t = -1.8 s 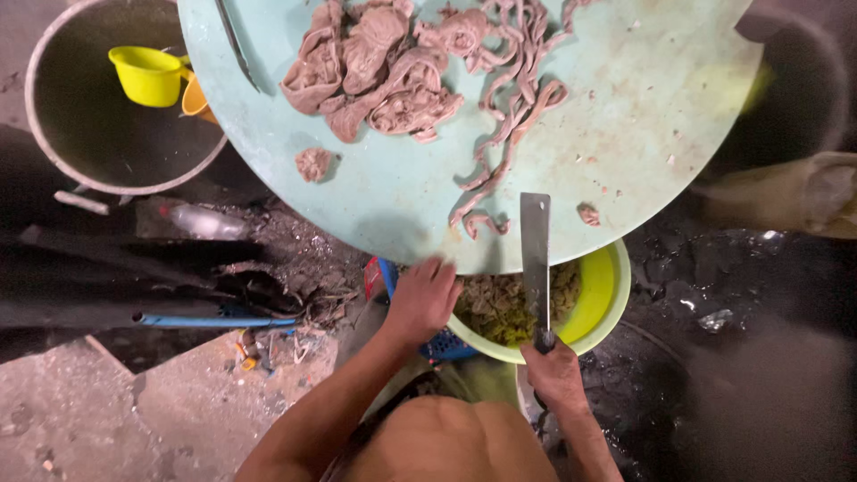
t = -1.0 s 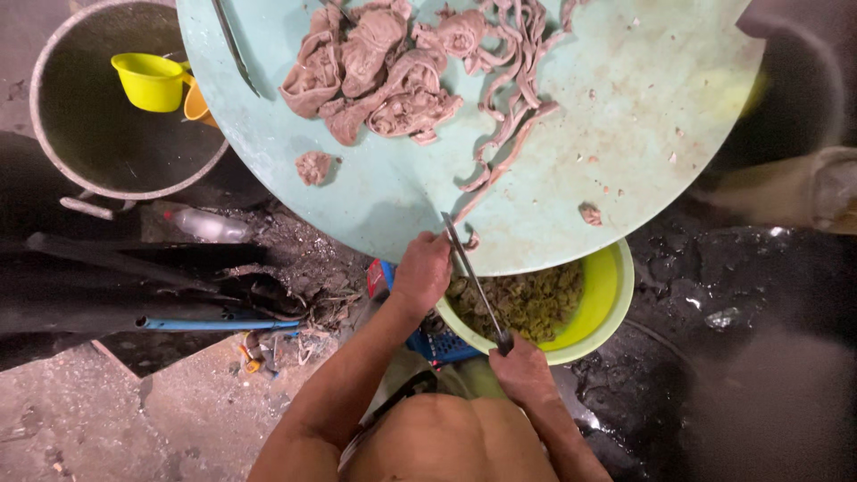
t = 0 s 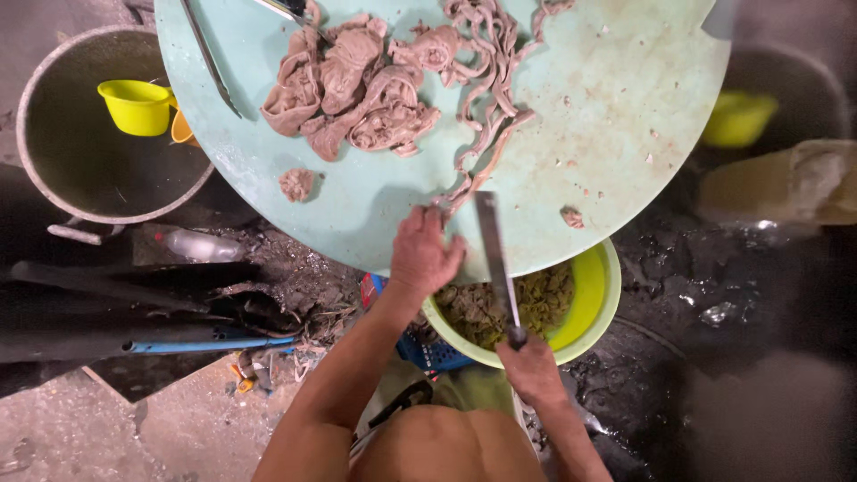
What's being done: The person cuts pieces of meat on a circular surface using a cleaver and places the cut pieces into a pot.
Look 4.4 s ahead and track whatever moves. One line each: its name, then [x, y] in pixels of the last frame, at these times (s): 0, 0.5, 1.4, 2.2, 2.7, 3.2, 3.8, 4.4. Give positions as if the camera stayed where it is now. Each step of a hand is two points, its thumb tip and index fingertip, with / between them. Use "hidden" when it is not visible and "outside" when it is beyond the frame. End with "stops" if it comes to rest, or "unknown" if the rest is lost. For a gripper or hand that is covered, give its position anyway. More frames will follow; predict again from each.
steel cleaver with black handle: [498, 268] [496, 265] [514, 261] [472, 277] [425, 256] [486, 243] [446, 215] [531, 277]
left hand: [453, 240]/[435, 219] [423, 249]/[428, 231] [430, 330]/[423, 319] [408, 263]/[405, 260] [396, 292]/[399, 289] [426, 251]/[416, 230] [417, 240]/[419, 236] [452, 246]/[442, 223]
right hand: [505, 342]/[512, 347] [512, 341]/[521, 342] [516, 340]/[526, 348] [498, 352]/[508, 352] [464, 319]/[468, 315] [495, 320]/[507, 323] [472, 284]/[482, 279] [524, 354]/[530, 363]

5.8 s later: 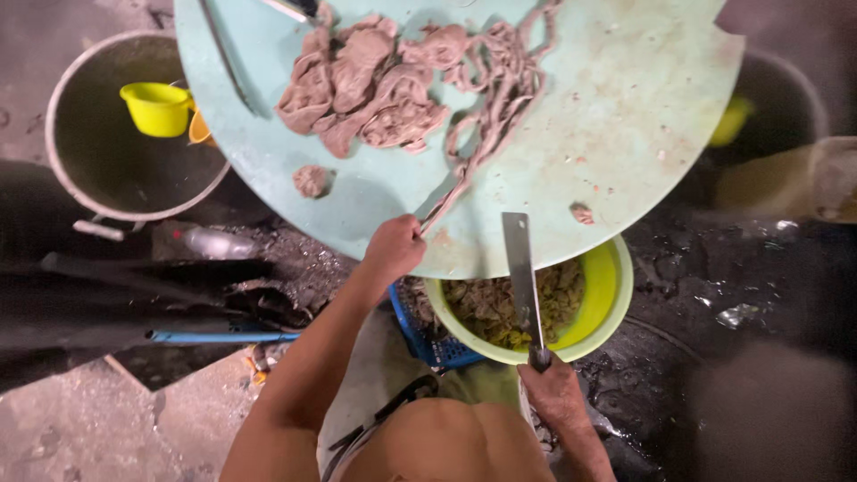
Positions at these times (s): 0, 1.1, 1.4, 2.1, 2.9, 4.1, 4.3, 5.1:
steel cleaver with black handle: [524, 285] [486, 253] [501, 245] [445, 245] [499, 251] [494, 259] [507, 266] [431, 244]
bunch of long intestine strands: [498, 114] [505, 107] [506, 112] [501, 127] [503, 118] [504, 128] [507, 132] [496, 129]
left hand: [419, 237]/[419, 235] [428, 306]/[428, 296] [440, 220]/[443, 197] [411, 256]/[416, 246] [439, 224]/[440, 207] [424, 313]/[422, 300] [443, 261]/[444, 236] [398, 277]/[408, 261]
right hand: [524, 366]/[533, 369] [493, 338]/[499, 329] [506, 323]/[520, 323] [476, 309]/[483, 310] [500, 330]/[510, 332] [500, 335]/[515, 334] [509, 347]/[526, 341] [462, 307]/[469, 301]

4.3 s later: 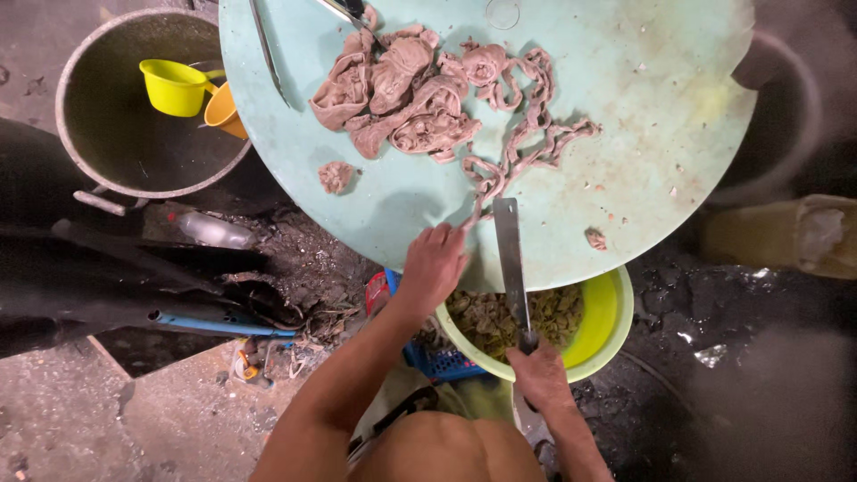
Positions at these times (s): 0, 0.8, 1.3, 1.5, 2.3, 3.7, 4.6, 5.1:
steel cleaver with black handle: [514, 272] [441, 244] [495, 257] [524, 269] [472, 271] [466, 264] [524, 270] [496, 260]
bunch of long intestine strands: [530, 139] [522, 136] [522, 136] [522, 136] [518, 141] [510, 143] [507, 135] [506, 134]
left hand: [456, 261]/[460, 237] [408, 274]/[420, 259] [433, 313]/[430, 294] [468, 248]/[452, 201] [420, 262]/[426, 251] [421, 261]/[425, 253] [439, 281]/[433, 270] [439, 228]/[448, 215]
right hand: [511, 352]/[526, 346] [469, 309]/[474, 304] [496, 335]/[507, 342] [513, 349]/[520, 359] [500, 338]/[506, 336] [492, 332]/[499, 327] [517, 350]/[523, 358] [510, 331]/[519, 332]

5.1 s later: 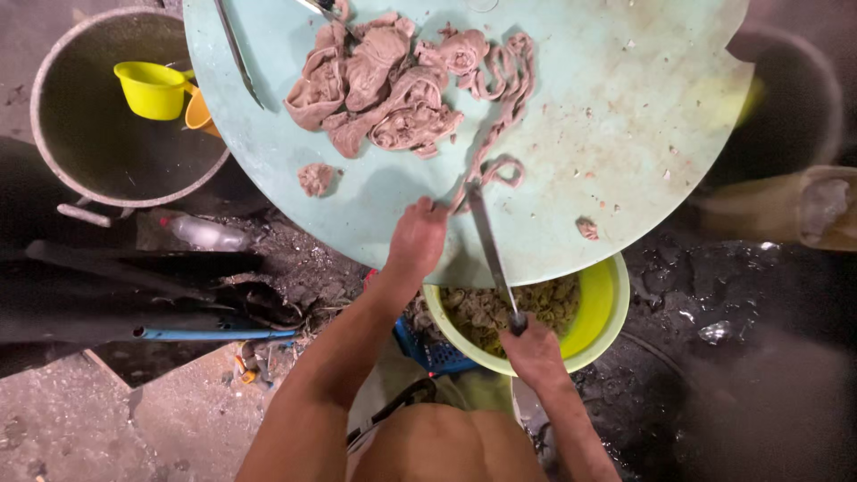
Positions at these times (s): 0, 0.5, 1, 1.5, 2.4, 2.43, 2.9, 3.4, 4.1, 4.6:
steel cleaver with black handle: [493, 258] [455, 228] [522, 262] [544, 282] [492, 272] [485, 273] [460, 266] [510, 245] [478, 209] [481, 219]
bunch of long intestine strands: [498, 131] [497, 136] [497, 136] [517, 111] [543, 154] [537, 158] stops
left hand: [433, 229]/[442, 215] [426, 274]/[434, 255] [444, 279]/[441, 266] [510, 175]/[506, 172] [431, 238]/[428, 235] [429, 241]/[427, 237] [418, 264]/[422, 259] [447, 287]/[441, 265] [450, 235]/[454, 225] [416, 314]/[418, 302]
right hand: [508, 331]/[518, 332] [483, 300]/[492, 296] [523, 344]/[529, 347] [534, 362]/[542, 367] [501, 352]/[510, 352] [498, 351]/[508, 351] [482, 335]/[490, 334] [509, 326]/[519, 328] [484, 276]/[494, 273] [496, 301]/[502, 307]

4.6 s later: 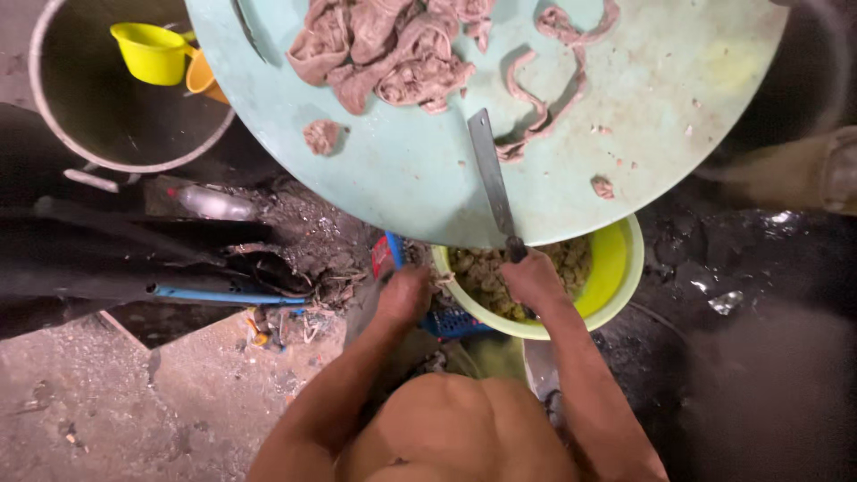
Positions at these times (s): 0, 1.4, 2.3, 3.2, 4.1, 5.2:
steel cleaver with black handle: [494, 183] [492, 232] [549, 226] [467, 199] [490, 193] [519, 208]
bunch of long intestine strands: [553, 100] [541, 107] [545, 83] [535, 102] [537, 92] [562, 88]
left hand: [427, 281]/[430, 268] [433, 215]/[440, 204] [474, 170]/[489, 144] [441, 227]/[445, 215] [464, 179]/[460, 148] [471, 192]/[481, 181]
right hand: [509, 267]/[515, 273] [517, 298]/[521, 292] [537, 309]/[542, 317] [497, 266]/[504, 262] [511, 264]/[518, 259] [536, 283]/[540, 283]

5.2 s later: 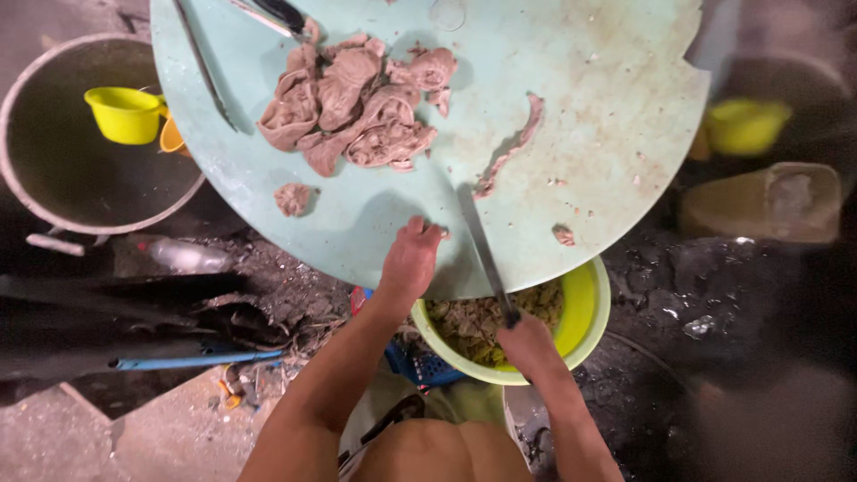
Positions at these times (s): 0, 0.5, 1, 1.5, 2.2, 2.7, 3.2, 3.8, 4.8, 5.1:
steel cleaver with black handle: [483, 253] [498, 286] [512, 291] [472, 296] [485, 284] [506, 241] [551, 300] [592, 269] [601, 278] [541, 282]
bunch of long intestine strands: [513, 145] [513, 145] [536, 123] [476, 212] [480, 203] [485, 187] hidden hidden hidden hidden
left hand: [433, 244]/[442, 233] [413, 333]/[411, 319] [504, 185]/[501, 169] [419, 270]/[423, 261] [434, 242]/[440, 234] [474, 221]/[467, 215] [494, 195]/[489, 181] [425, 338]/[431, 330] [536, 301]/[534, 299] [440, 157]/[446, 142]
right hand: [505, 327]/[510, 325] [514, 361]/[522, 360] [509, 376]/[519, 370] [501, 369]/[511, 365] [509, 361]/[518, 359] [532, 307]/[537, 299] [538, 381]/[544, 383] [579, 345]/[583, 351] [574, 356]/[577, 368] [534, 368]/[543, 363]

